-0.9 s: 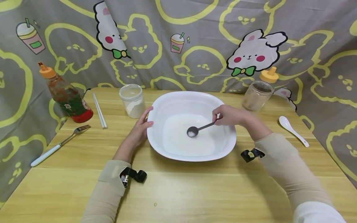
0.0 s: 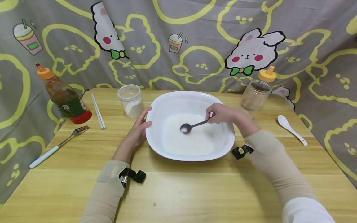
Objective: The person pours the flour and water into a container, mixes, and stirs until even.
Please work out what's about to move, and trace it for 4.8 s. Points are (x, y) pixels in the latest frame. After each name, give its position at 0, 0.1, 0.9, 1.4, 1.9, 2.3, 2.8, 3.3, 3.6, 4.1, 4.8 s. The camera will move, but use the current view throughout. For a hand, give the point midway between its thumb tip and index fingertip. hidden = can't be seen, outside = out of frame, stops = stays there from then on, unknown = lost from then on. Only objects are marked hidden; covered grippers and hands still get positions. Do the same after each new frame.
dark brown long-handled spoon: (196, 125) (192, 129) (205, 121) (194, 140) (210, 122) (187, 124) (206, 138) (197, 120) (185, 133) (213, 133) (184, 134)
right hand: (211, 122) (205, 126) (217, 118) (207, 134) (222, 117) (199, 123) (219, 131) (208, 119) (199, 130) (226, 126) (198, 131)

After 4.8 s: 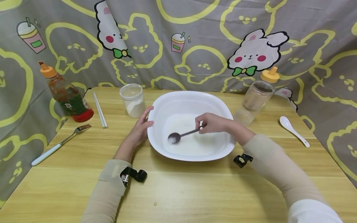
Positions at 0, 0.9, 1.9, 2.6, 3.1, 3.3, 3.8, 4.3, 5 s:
dark brown long-handled spoon: (186, 134) (200, 132) (203, 143) (193, 120) (201, 142) (215, 134) (195, 118) (195, 144) (203, 115)
right hand: (200, 131) (215, 129) (217, 136) (205, 121) (214, 136) (227, 127) (206, 119) (209, 139) (212, 116)

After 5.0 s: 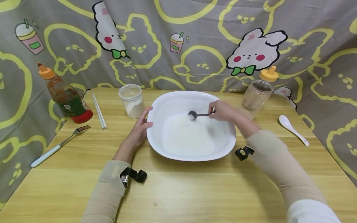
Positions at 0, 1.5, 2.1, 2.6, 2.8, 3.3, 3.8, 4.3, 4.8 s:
dark brown long-handled spoon: (202, 115) (192, 119) (203, 141) (190, 124) (181, 136) (216, 129) (196, 116) (183, 139) (217, 129)
right hand: (211, 116) (203, 119) (214, 133) (202, 124) (194, 134) (227, 126) (205, 117) (196, 136) (227, 125)

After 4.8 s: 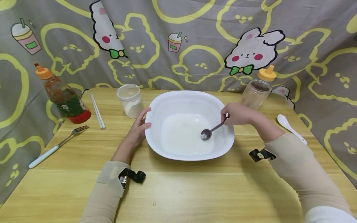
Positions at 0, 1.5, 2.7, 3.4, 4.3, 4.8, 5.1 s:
dark brown long-handled spoon: (215, 128) (213, 127) (188, 143) (211, 117) (203, 140) (197, 118) (186, 128)
right hand: (225, 124) (224, 122) (201, 138) (221, 117) (216, 133) (207, 119) (197, 128)

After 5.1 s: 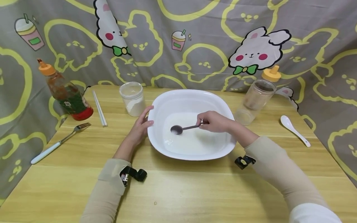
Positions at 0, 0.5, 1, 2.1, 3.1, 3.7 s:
dark brown long-handled spoon: (189, 128) (205, 122) (218, 110) (267, 127) (261, 136) (259, 136)
right hand: (200, 127) (217, 124) (238, 117) (286, 138) (278, 144) (272, 144)

